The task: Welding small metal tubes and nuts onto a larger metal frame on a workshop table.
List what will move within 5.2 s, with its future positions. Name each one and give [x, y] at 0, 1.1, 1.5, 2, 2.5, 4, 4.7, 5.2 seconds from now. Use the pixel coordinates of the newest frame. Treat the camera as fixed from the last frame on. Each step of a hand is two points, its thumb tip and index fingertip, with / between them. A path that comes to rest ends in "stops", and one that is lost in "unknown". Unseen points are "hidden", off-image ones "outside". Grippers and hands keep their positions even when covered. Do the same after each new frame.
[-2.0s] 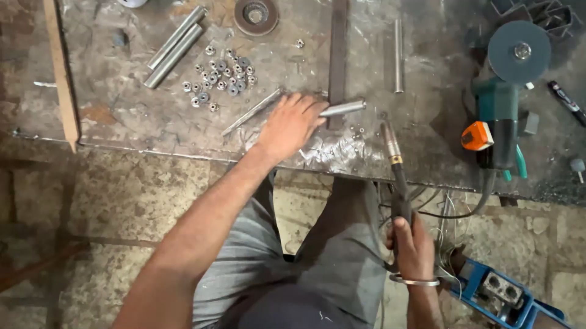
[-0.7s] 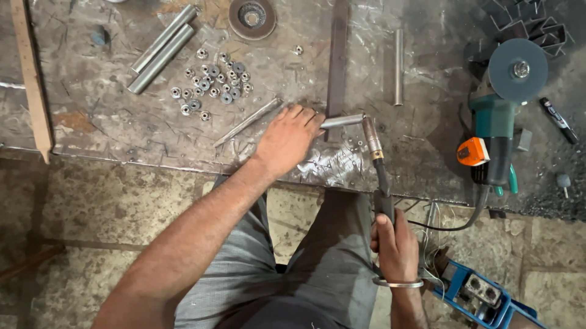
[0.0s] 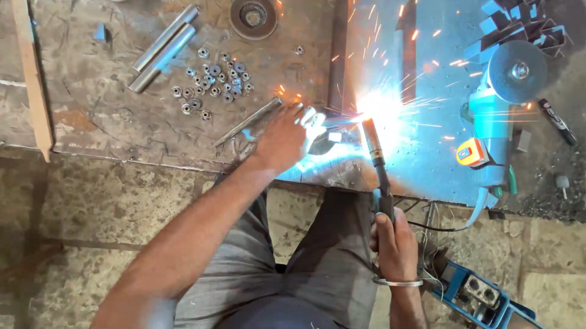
left hand: [308, 133]/[319, 113] [312, 133]/[320, 114] [320, 128]/[318, 112] [321, 128]/[318, 110] [320, 134]/[316, 116] [305, 139]/[305, 132] [318, 135]/[316, 112] [320, 129]/[314, 119]

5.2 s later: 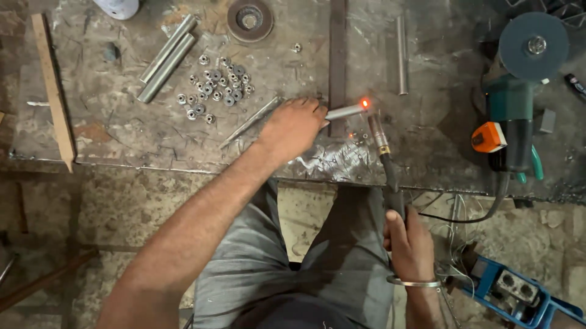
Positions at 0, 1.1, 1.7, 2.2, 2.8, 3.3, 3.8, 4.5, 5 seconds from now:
welding torch: [392, 177] [389, 176] [386, 178] [394, 178] [388, 178] [387, 177] [386, 178] [430, 191] [445, 217]
short steel tube: [335, 113] [336, 117] [335, 117] [332, 116] [333, 116] [332, 119] [334, 121] [332, 108] outside
left hand: [325, 126]/[319, 117] [312, 131]/[319, 124] [305, 134]/[303, 132] [325, 128]/[315, 117] [323, 130]/[318, 118] [321, 134]/[319, 117] [312, 132]/[318, 120] [321, 120]/[313, 107] outside
right hand: [391, 211]/[391, 221] [387, 208]/[387, 212] [385, 209]/[384, 210] [393, 210]/[390, 200] [388, 212]/[387, 216] [388, 210]/[386, 214] [385, 209]/[384, 209] [422, 218]/[420, 208] unknown

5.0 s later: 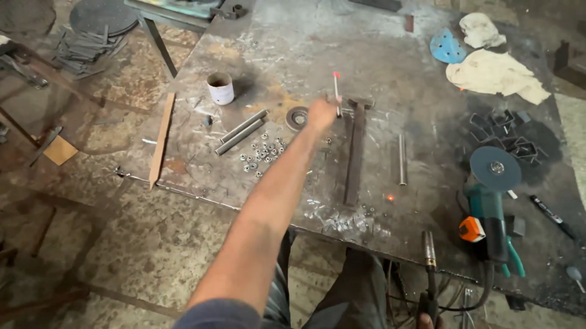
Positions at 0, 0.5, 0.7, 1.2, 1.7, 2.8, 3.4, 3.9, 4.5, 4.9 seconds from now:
welding torch: [449, 313] outside outside outside outside [360, 312] stops
short steel tube: [337, 94] [350, 98] stops
short steel tube: [240, 137] [240, 137] [240, 137] [240, 137] [240, 137] [240, 137] [240, 137] [240, 137] [240, 163] [207, 191]
left hand: [340, 100]/[331, 102] [268, 160]/[262, 154] [245, 181]/[241, 172] [256, 199]/[254, 190] [254, 202]/[252, 196] [255, 204]/[253, 196] [250, 202]/[246, 189] [280, 218]/[278, 204] [233, 176]/[231, 171] [212, 217]/[222, 212]

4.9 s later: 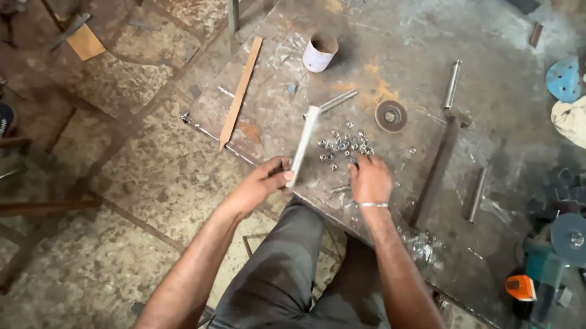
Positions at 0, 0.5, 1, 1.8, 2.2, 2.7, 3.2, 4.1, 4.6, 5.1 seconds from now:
short steel tube: [303, 146] [377, 182] [406, 203] [413, 208] [397, 193] [386, 210] [412, 210] [417, 209] [415, 208] [421, 208]
small flange nut: hidden [402, 221] [432, 227] [428, 208] [444, 210] [416, 226] [417, 219] [431, 209] stops
left hand: [294, 172]/[298, 168] [382, 195]/[368, 183] [413, 212]/[413, 197] [416, 216]/[415, 201] [402, 203]/[395, 190] [393, 191]/[397, 201] [409, 217]/[413, 202] [416, 218]/[411, 201] [414, 217]/[410, 201] [416, 212]/[419, 199]
right hand: [350, 165]/[356, 155] [411, 219]/[411, 219] [432, 236]/[435, 223] [426, 214]/[432, 202] [440, 220]/[447, 208] [414, 234]/[418, 222] [421, 220]/[425, 209] [428, 216]/[434, 202] stops

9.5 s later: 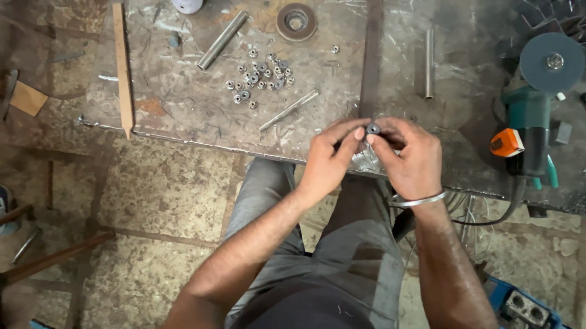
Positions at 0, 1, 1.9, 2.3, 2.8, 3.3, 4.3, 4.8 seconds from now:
welding torch: [404, 221] [404, 221] [427, 252] [432, 211] [415, 206] [409, 202] [405, 202] [427, 203]
short steel tube: [366, 133] [355, 126] stops
left hand: [361, 133]/[365, 121] [364, 119]/[359, 124] [367, 125]/[361, 129] stops
right hand: [372, 137]/[378, 122] [411, 170]/[428, 156] [405, 263]/[410, 256] [431, 244]/[430, 238] [421, 237]/[410, 242] [417, 234]/[407, 235] [413, 235]/[401, 222] [434, 233]/[418, 235]

